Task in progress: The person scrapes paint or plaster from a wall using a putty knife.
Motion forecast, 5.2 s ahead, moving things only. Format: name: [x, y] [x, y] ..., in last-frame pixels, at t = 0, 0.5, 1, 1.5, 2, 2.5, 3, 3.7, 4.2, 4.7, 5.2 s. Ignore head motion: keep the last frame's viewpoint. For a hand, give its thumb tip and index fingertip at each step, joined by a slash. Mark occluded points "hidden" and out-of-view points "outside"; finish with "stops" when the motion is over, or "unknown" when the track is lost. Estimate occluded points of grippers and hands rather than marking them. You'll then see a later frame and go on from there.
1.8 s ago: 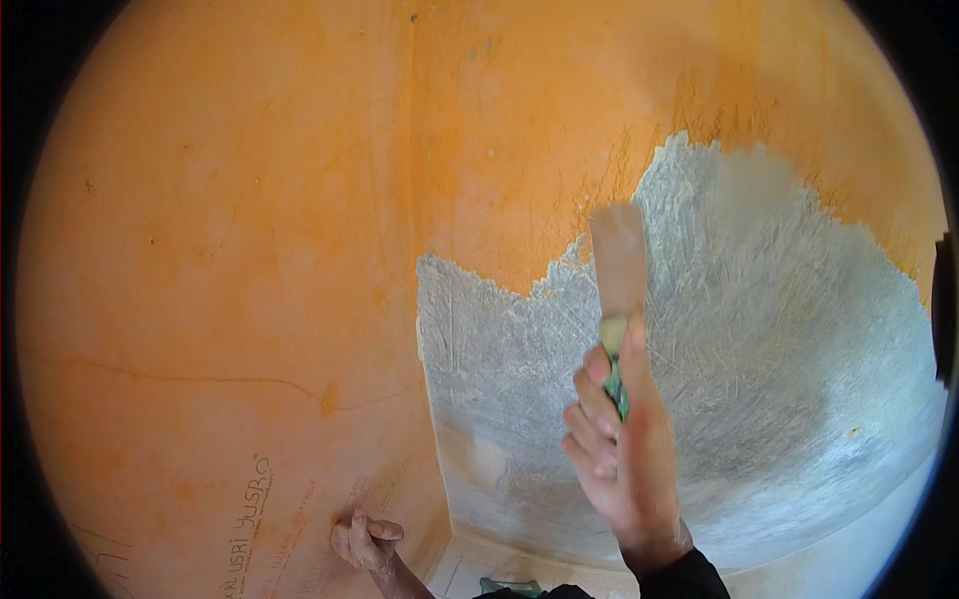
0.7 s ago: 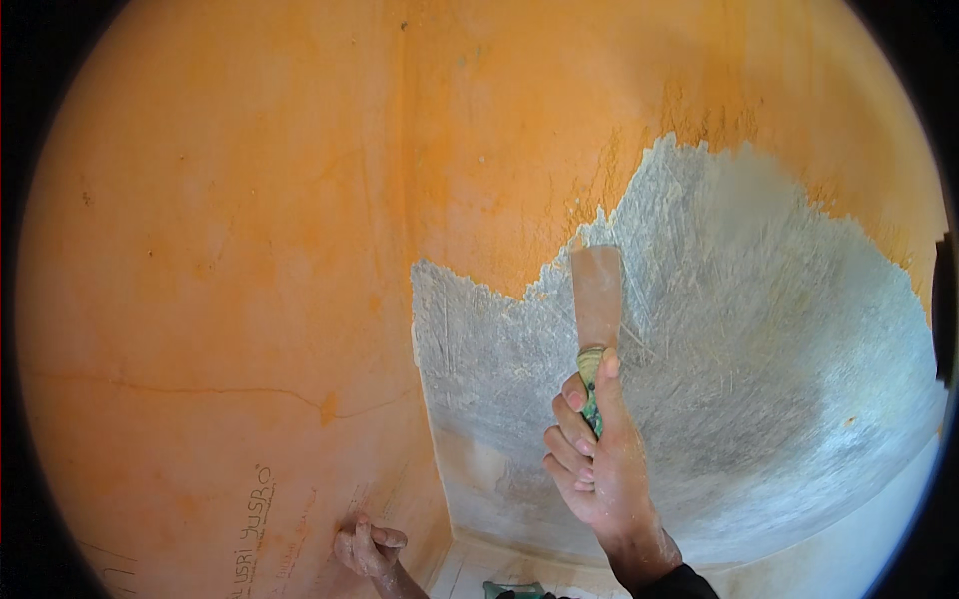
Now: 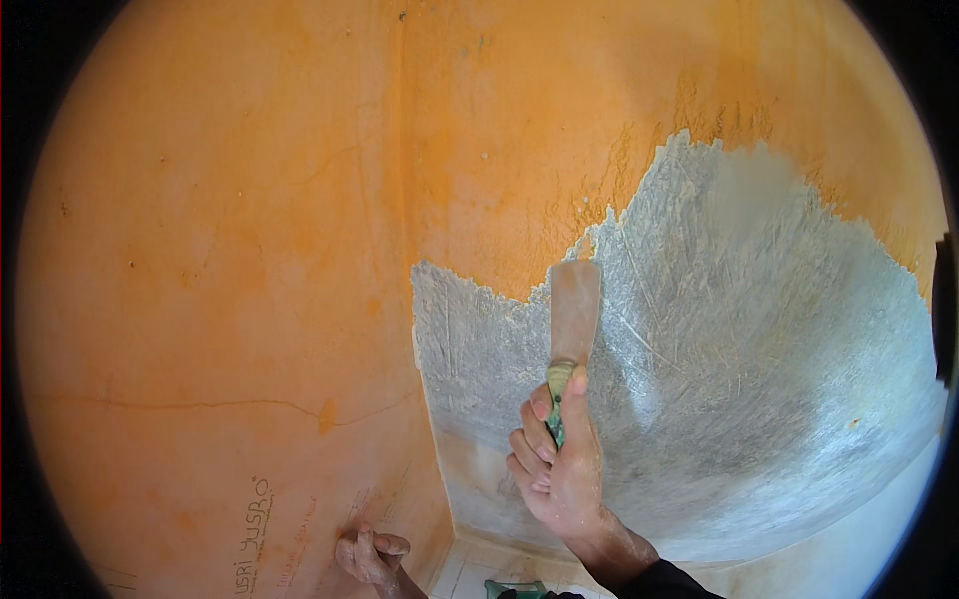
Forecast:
putty knife with green handle: [569, 353] [569, 360] [566, 364] [567, 363] [561, 365] [563, 362] [564, 359] [569, 311] [561, 343] [551, 338] [593, 331]

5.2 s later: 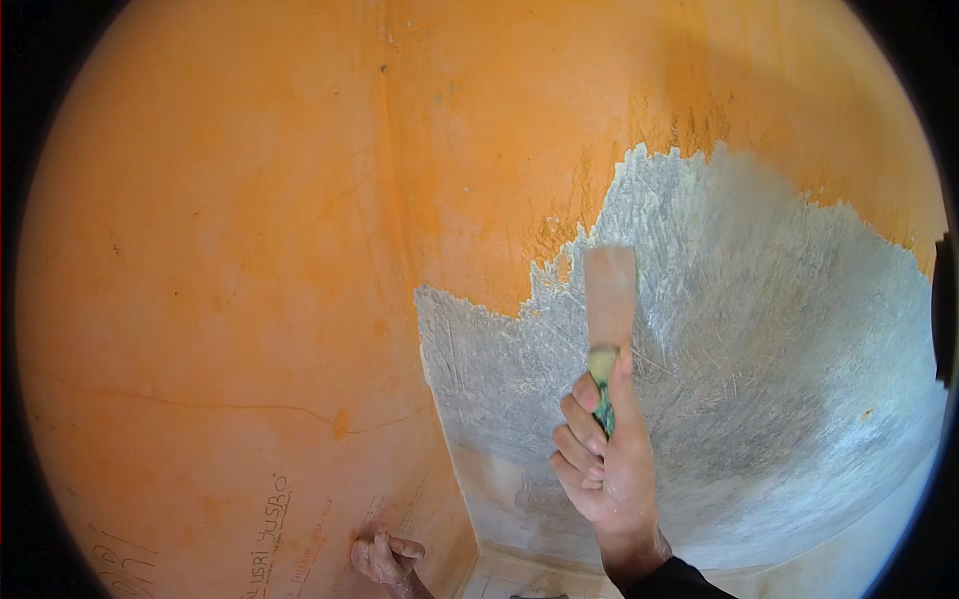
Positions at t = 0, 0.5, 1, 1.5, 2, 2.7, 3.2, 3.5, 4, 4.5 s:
putty knife with green handle: [571, 339] [611, 328] [610, 329] [584, 280] [582, 389] [515, 424] [472, 382] [463, 383] [465, 403] [470, 375]
left hand: [392, 543]/[375, 528] [386, 540]/[373, 526] [387, 541]/[373, 526] [387, 541]/[376, 528] [366, 524]/[356, 510] [517, 458]/[500, 435] [476, 413]/[454, 392] [463, 411]/[446, 387] [466, 424]/[451, 402] [466, 412]/[451, 388]

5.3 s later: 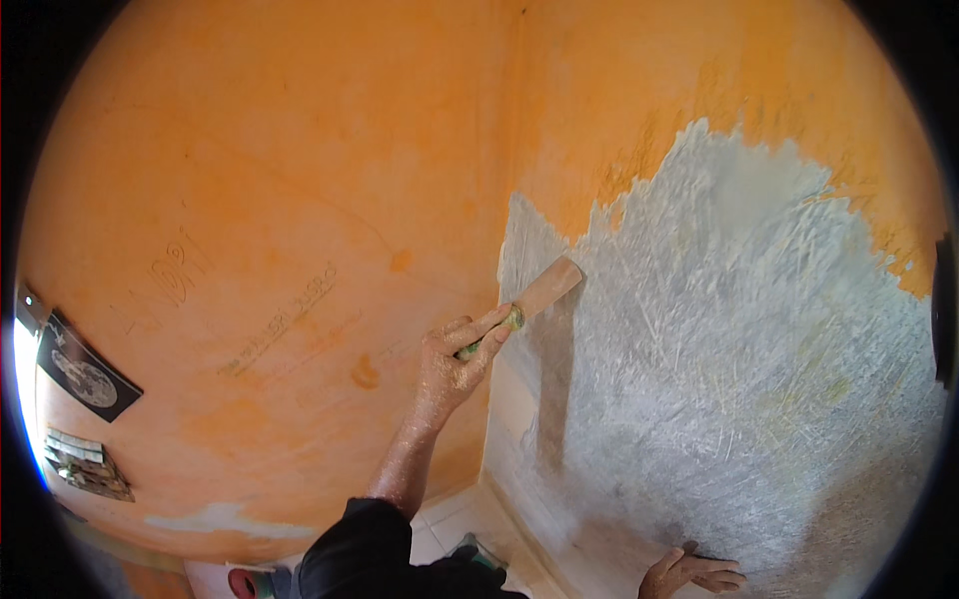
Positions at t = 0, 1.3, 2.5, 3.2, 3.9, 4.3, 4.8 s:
putty knife with green handle: [517, 311] [499, 274] [509, 209] [504, 275] [490, 271] [491, 251] [490, 281]
left hand: [510, 327]/[508, 303] [491, 299]/[487, 276] [488, 245]/[485, 225] [481, 289]/[480, 271] [482, 275]/[478, 257] [478, 270]/[475, 261] [479, 288]/[480, 287]
right hand: [661, 548]/[688, 545] [664, 527]/[703, 525] [685, 545]/[729, 552] [693, 540]/[743, 562] unknown

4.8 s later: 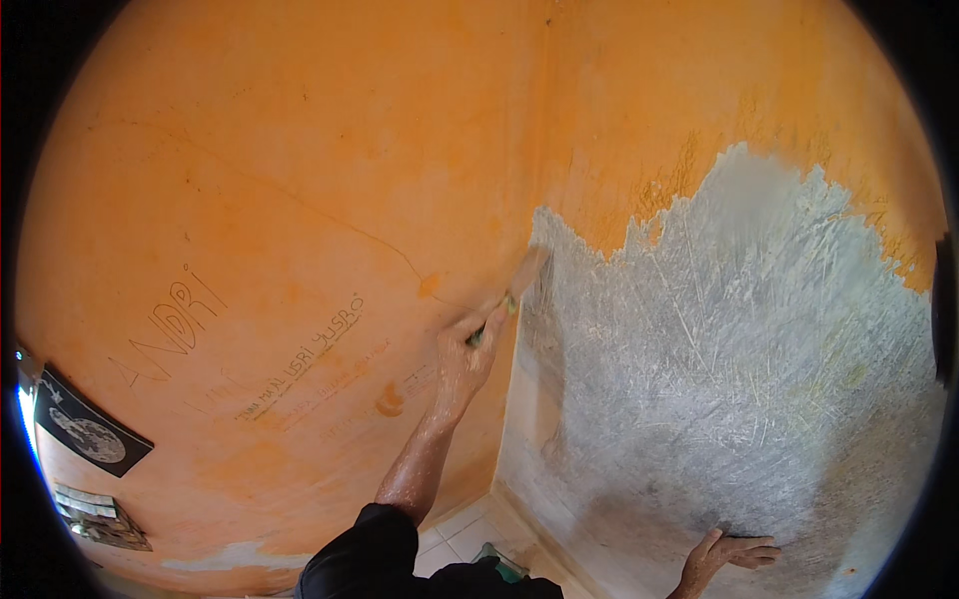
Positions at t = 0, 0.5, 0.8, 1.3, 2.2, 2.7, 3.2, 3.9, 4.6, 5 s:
putty knife with green handle: [512, 297] [525, 307] [532, 274] [535, 310] [552, 312] [547, 301] [552, 284] [550, 459] [552, 457] [565, 466]
left hand: [504, 305]/[501, 303] [513, 320]/[507, 302] [522, 308]/[519, 284] [533, 323]/[532, 298] [549, 319]/[542, 293] [538, 321]/[533, 306] [551, 298]/[541, 276] [549, 475]/[549, 459] [551, 471]/[551, 458] [557, 477]/[555, 460]

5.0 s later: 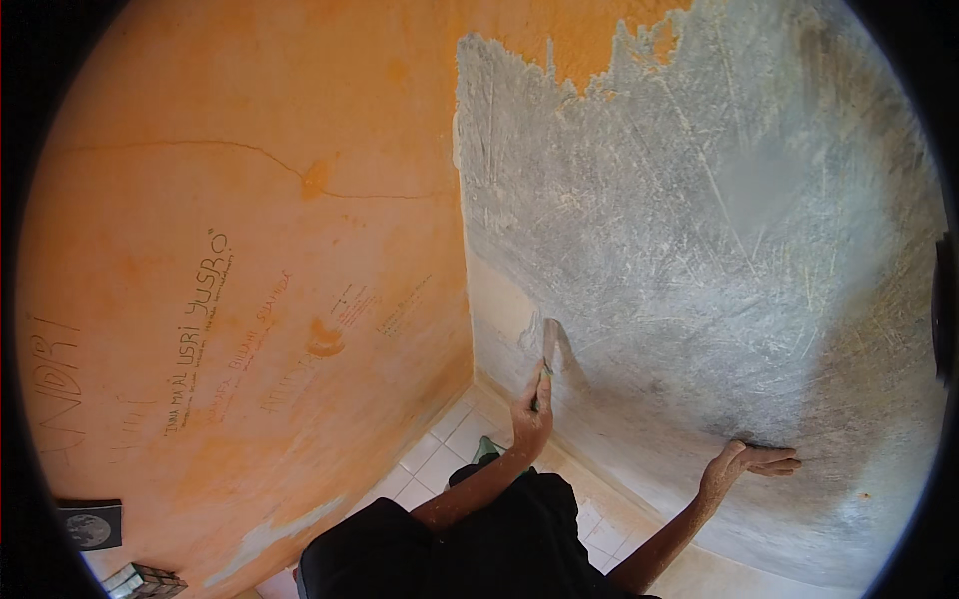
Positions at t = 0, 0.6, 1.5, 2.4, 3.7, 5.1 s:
putty knife with green handle: [545, 365] [546, 369] [534, 347] [510, 329] [516, 356] [524, 367]
left hand: [539, 380]/[533, 360] [540, 381]/[536, 366] [536, 367]/[539, 353] [524, 352]/[524, 339] [516, 367]/[512, 350] [513, 364]/[525, 378]
right hand: [732, 445]/[756, 438] [749, 449]/[751, 444] [748, 453]/[782, 447] [739, 434]/[753, 430] [567, 419]/[590, 408] unknown

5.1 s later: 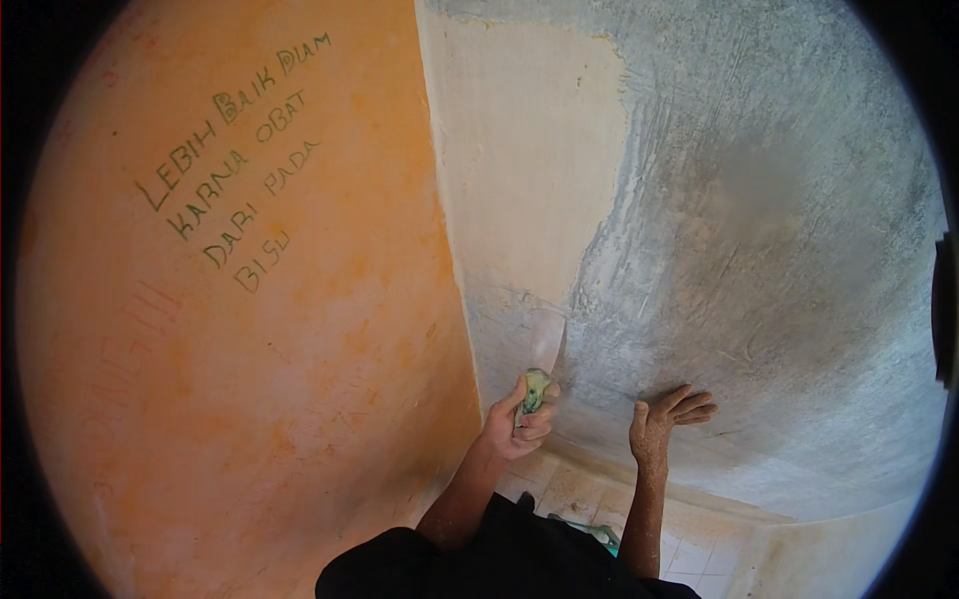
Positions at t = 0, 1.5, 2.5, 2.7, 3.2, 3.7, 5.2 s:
putty knife with green handle: [538, 371] [551, 355] [556, 346] [548, 373] [549, 363] [575, 339] [568, 348]
left hand: [517, 372]/[545, 392] [531, 354]/[545, 393] [532, 348]/[547, 388] [530, 364]/[543, 400] [528, 360]/[541, 399] [546, 344]/[562, 387] [544, 343]/[565, 386]

